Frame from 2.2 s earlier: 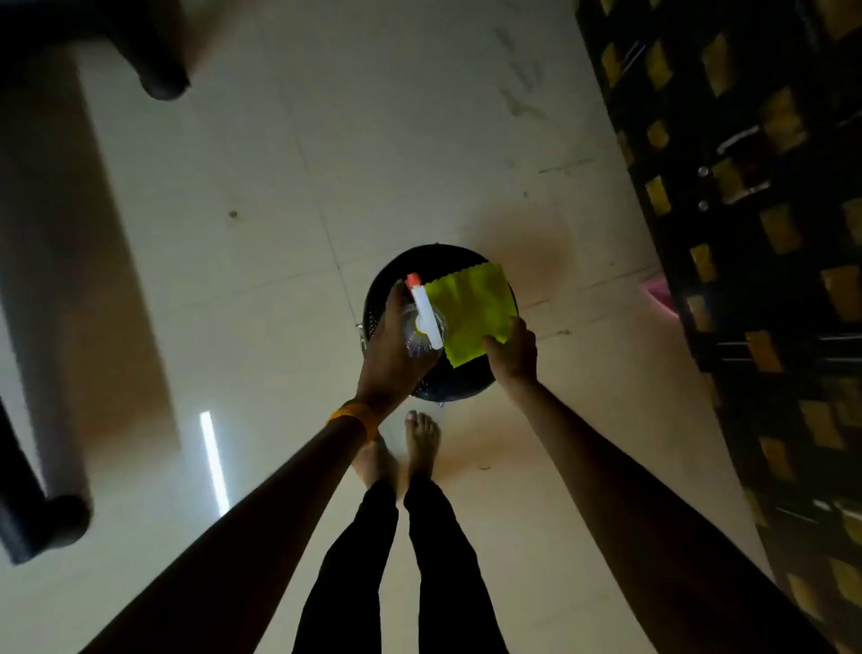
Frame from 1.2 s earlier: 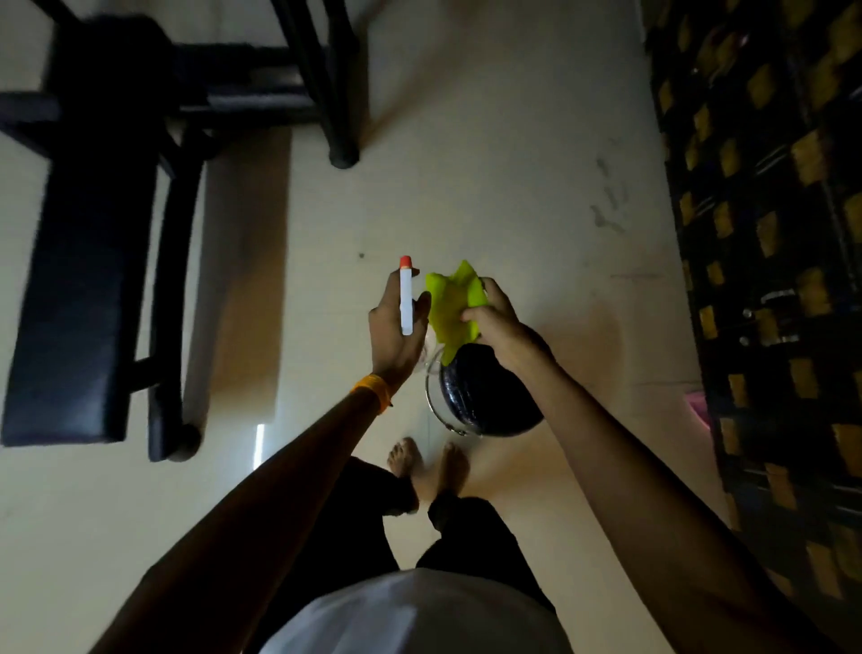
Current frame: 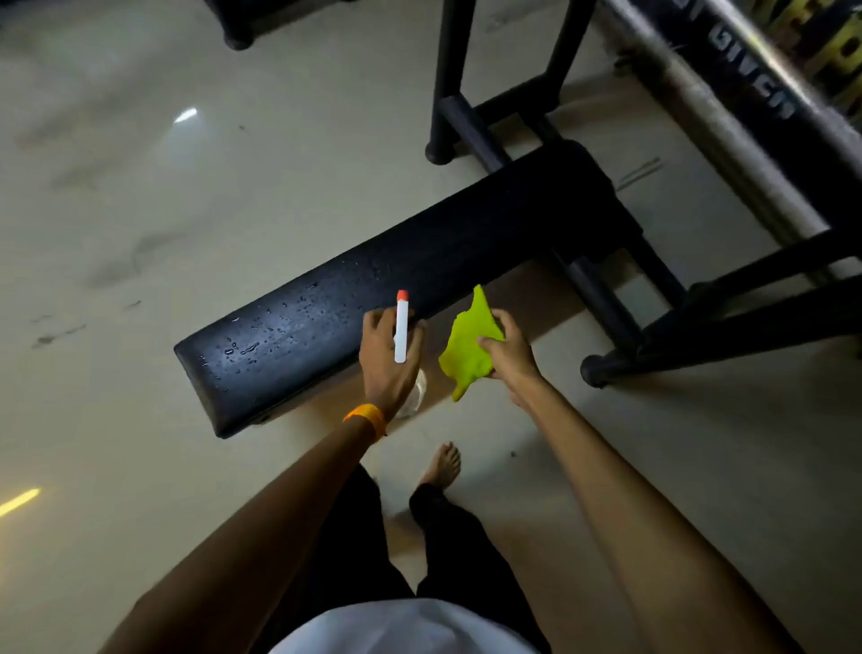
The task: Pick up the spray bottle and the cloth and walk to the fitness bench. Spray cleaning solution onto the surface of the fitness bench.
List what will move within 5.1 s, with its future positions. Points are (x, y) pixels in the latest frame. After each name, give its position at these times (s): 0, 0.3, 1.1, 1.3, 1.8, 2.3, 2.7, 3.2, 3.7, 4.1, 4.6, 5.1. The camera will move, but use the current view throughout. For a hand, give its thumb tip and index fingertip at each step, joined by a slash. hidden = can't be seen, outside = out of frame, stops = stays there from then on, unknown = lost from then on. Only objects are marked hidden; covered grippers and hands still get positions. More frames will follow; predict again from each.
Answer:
clear spray bottle with white trigger head: (403, 351) (404, 314) (412, 318) (402, 325) (344, 363) (313, 381) (340, 376) (364, 368) (383, 353) (386, 296) (396, 256) (403, 255)
lime green cloth: (469, 344) (453, 289) (422, 269) (418, 262) (421, 252) (421, 252) (421, 252) (421, 252) (421, 252) (423, 262) (446, 229) (439, 257)
left hand: (419, 324)/(413, 323) (412, 272)/(410, 276) (409, 276)/(408, 283) (393, 283)/(395, 288) (320, 331)/(328, 344) (283, 361)/(302, 373) (313, 350)/(326, 364) (340, 337)/(351, 355) (364, 320)/(371, 337) (380, 265)/(374, 272) (396, 216)/(385, 223) (417, 261)/(388, 250)
right hand: (478, 342)/(480, 313) (457, 283)/(454, 258) (457, 255)/(453, 241) (415, 269)/(409, 250) (330, 338)/(309, 302) (327, 340)/(308, 305) (327, 340)/(308, 304) (344, 329)/(326, 293) (371, 291)/(361, 268) (421, 261)/(434, 232) (445, 223)/(443, 208) (438, 254)/(434, 236)

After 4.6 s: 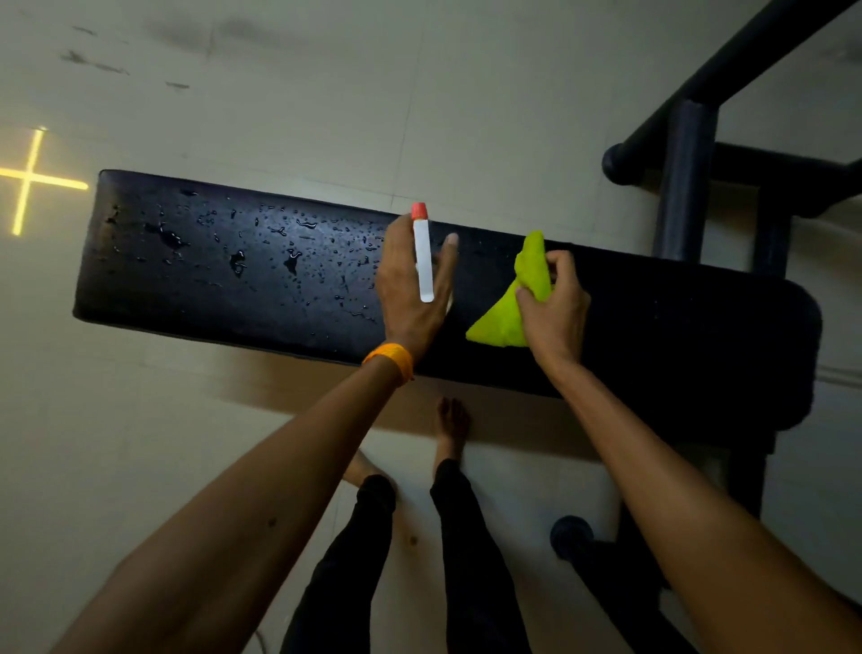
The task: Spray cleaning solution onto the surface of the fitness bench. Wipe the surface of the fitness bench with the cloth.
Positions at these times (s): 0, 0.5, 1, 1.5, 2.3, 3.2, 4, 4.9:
clear spray bottle with white trigger head: (427, 278) (443, 278) (453, 291) stops
lime green cloth: (517, 299) (477, 328) (322, 356) (236, 239) (236, 264) (230, 258) (222, 268) (241, 258)
left hand: (448, 236)/(427, 233) (435, 316)/(410, 268) (314, 327)/(307, 337) (186, 227)/(191, 205) (137, 246)/(125, 209) stops
right hand: (522, 292)/(538, 270) (476, 326)/(491, 298) (326, 344)/(318, 324) (273, 245)/(281, 249) (189, 244)/(202, 208) (182, 222)/(180, 187) (183, 263)/(188, 227) (204, 223)/(225, 192)

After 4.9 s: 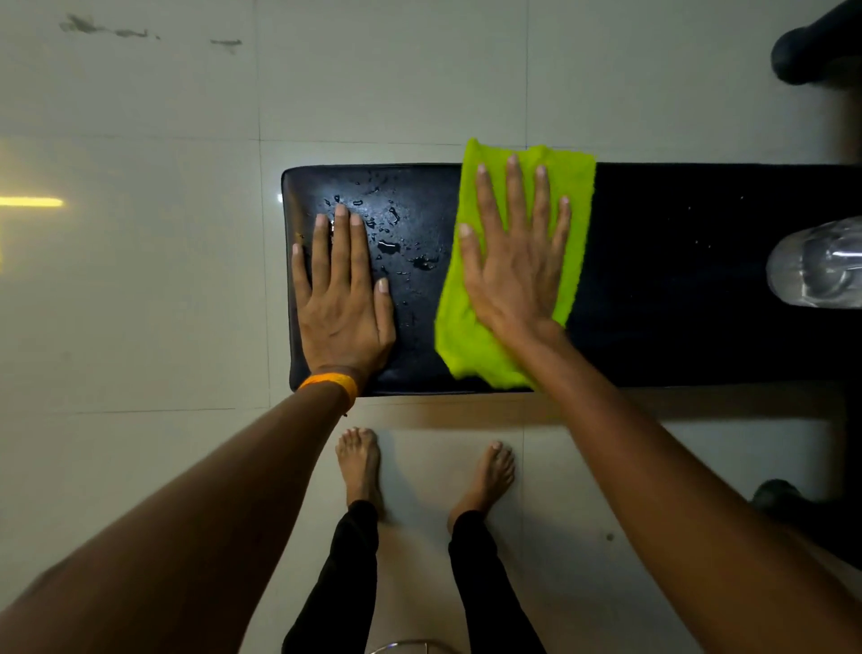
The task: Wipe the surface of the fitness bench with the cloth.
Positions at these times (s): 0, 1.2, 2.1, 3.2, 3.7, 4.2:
lime green cloth: (515, 266) (473, 278) (464, 287) (354, 282) (347, 270) (414, 270)
left hand: (378, 278)/(346, 218) (376, 277)/(344, 217) (491, 270)/(461, 210) (388, 223)/(348, 153) (396, 255)/(359, 189) (477, 256)/(446, 191)
right hand: (467, 225)/(489, 170) (423, 277)/(432, 219) (521, 223)/(532, 173) (471, 242)/(512, 184) (473, 241)/(513, 184) (525, 265)/(542, 212)

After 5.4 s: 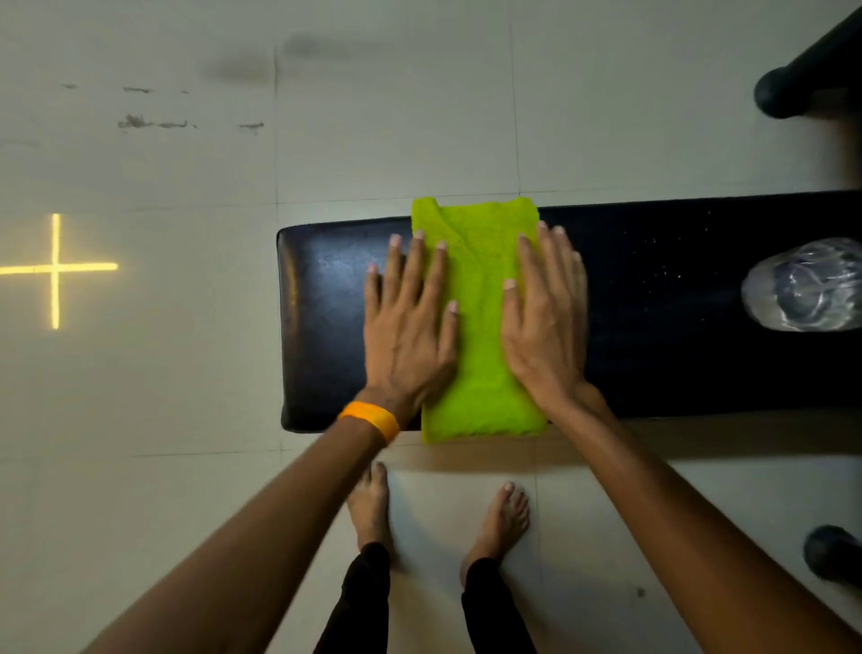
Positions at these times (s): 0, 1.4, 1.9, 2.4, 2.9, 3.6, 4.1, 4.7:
lime green cloth: (481, 320) (668, 308) (689, 331) (652, 297) (664, 316) (592, 332) (464, 316) (560, 325)
left hand: (451, 303)/(435, 247) (556, 293)/(547, 234) (552, 292)/(547, 231) (552, 292)/(546, 229) (550, 293)/(543, 230) (476, 300)/(461, 246) (370, 311)/(355, 260) (380, 307)/(362, 259)
right hand: (515, 278)/(526, 237) (625, 270)/(666, 220) (639, 344)/(678, 294) (602, 253)/(639, 209) (612, 324)/(625, 268) (545, 319)/(571, 265) (421, 314)/(414, 261) (536, 314)/(552, 262)

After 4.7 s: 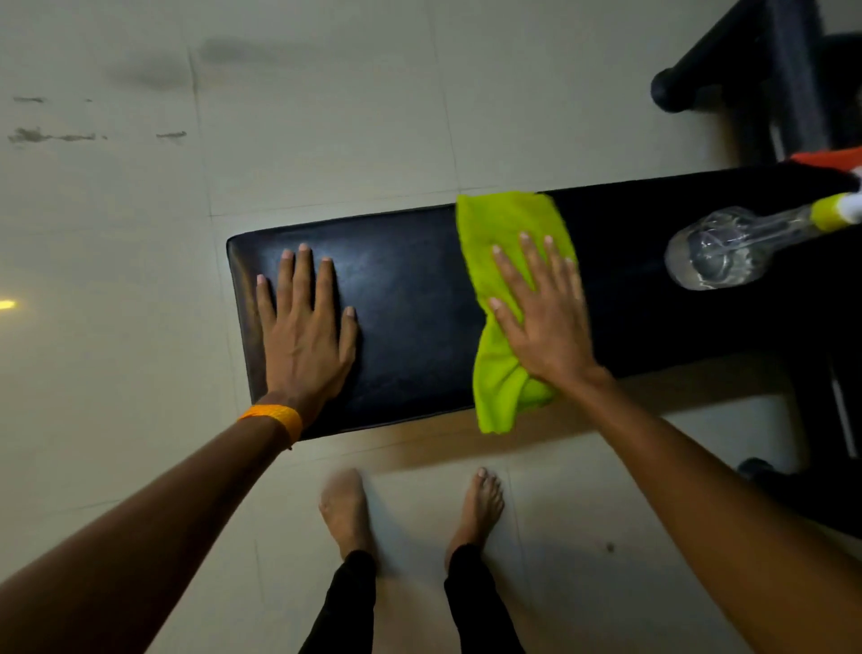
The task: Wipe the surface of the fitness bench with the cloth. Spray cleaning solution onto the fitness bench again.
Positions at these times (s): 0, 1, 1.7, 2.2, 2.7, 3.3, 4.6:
clear spray bottle with white trigger head: (761, 236) (761, 236) (751, 221) (791, 334) (713, 396) (828, 356) outside
lime green cloth: (519, 305) (589, 292) stops
left hand: (346, 306)/(321, 261) (550, 310)/(521, 269) (622, 276)/(602, 233) (646, 285)/(628, 236) (648, 291)/(624, 241) (831, 269)/(806, 214) (836, 268)/(798, 225)
right hand: (496, 297)/(504, 248) (583, 304)/(587, 269) (822, 145)/(812, 153) (830, 265)/(827, 272) (733, 342)/(742, 354) (861, 309)/outside outside

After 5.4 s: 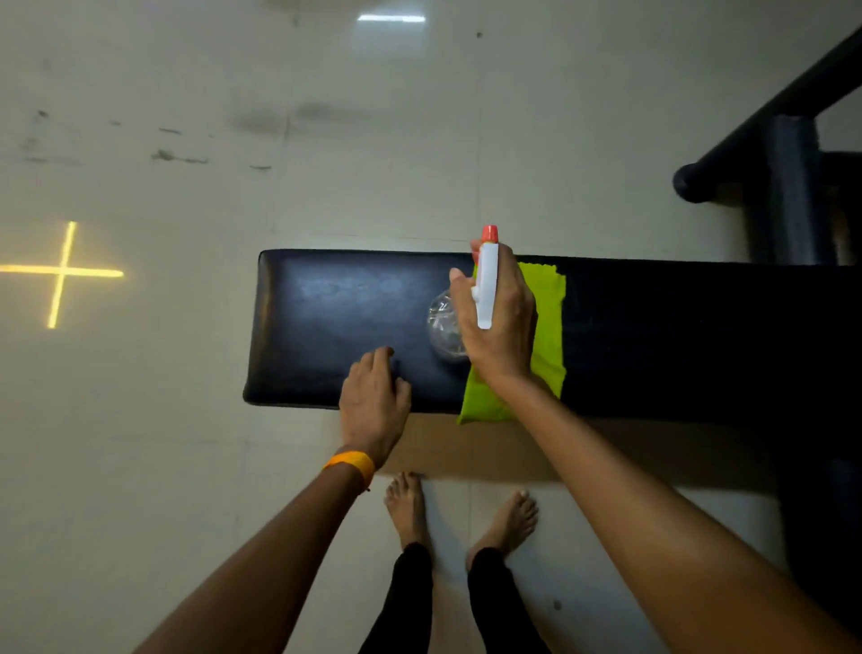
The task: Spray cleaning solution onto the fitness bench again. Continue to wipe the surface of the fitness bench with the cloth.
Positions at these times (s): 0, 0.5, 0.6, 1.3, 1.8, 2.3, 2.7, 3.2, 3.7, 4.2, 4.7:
clear spray bottle with white trigger head: (469, 307) (440, 300) (440, 300) (440, 300) (440, 300) (440, 300) (440, 300) (440, 300) (440, 300) (440, 300) hidden
lime green cloth: (519, 344) (519, 344) (519, 344) (617, 369) (817, 385) outside (825, 347) (790, 348) (803, 354) outside outside
left hand: (401, 381)/(393, 358) (473, 388)/(460, 380) (483, 385)/(465, 375) (587, 349)/(580, 345) (781, 360)/(790, 342) outside (752, 325)/(752, 287) (740, 331)/(746, 289) (739, 330)/(747, 289) (745, 331)/(750, 291) (848, 344)/(861, 300)
right hand: (458, 271)/(478, 248) (463, 327)/(496, 259) (506, 335)/(497, 285) (670, 391)/(684, 385) outside outside (819, 368)/(825, 351) (788, 307)/(819, 289) (800, 340)/(810, 306) outside outside

